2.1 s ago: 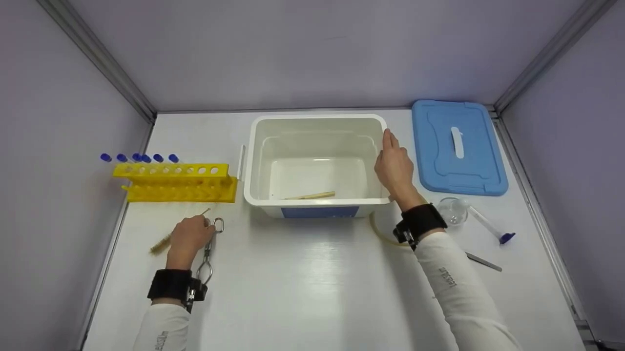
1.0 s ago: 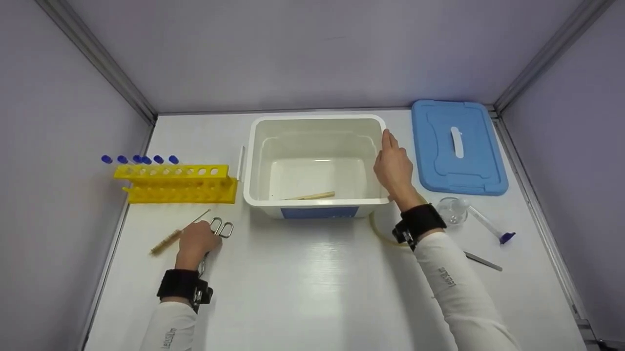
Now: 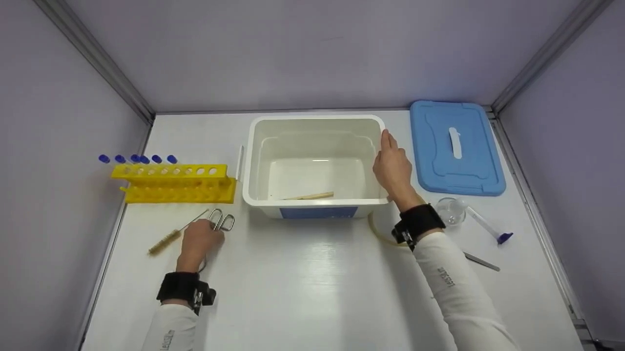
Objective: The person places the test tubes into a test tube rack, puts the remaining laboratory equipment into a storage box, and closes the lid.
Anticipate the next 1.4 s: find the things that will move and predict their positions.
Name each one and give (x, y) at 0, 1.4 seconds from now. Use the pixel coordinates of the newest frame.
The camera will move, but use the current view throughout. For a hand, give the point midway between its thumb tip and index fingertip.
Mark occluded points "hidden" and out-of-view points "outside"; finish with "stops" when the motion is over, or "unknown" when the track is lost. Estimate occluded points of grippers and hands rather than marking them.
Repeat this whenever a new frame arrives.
metal crucible tongs: (215, 232) (209, 193)
left hand: (217, 235) (214, 190)

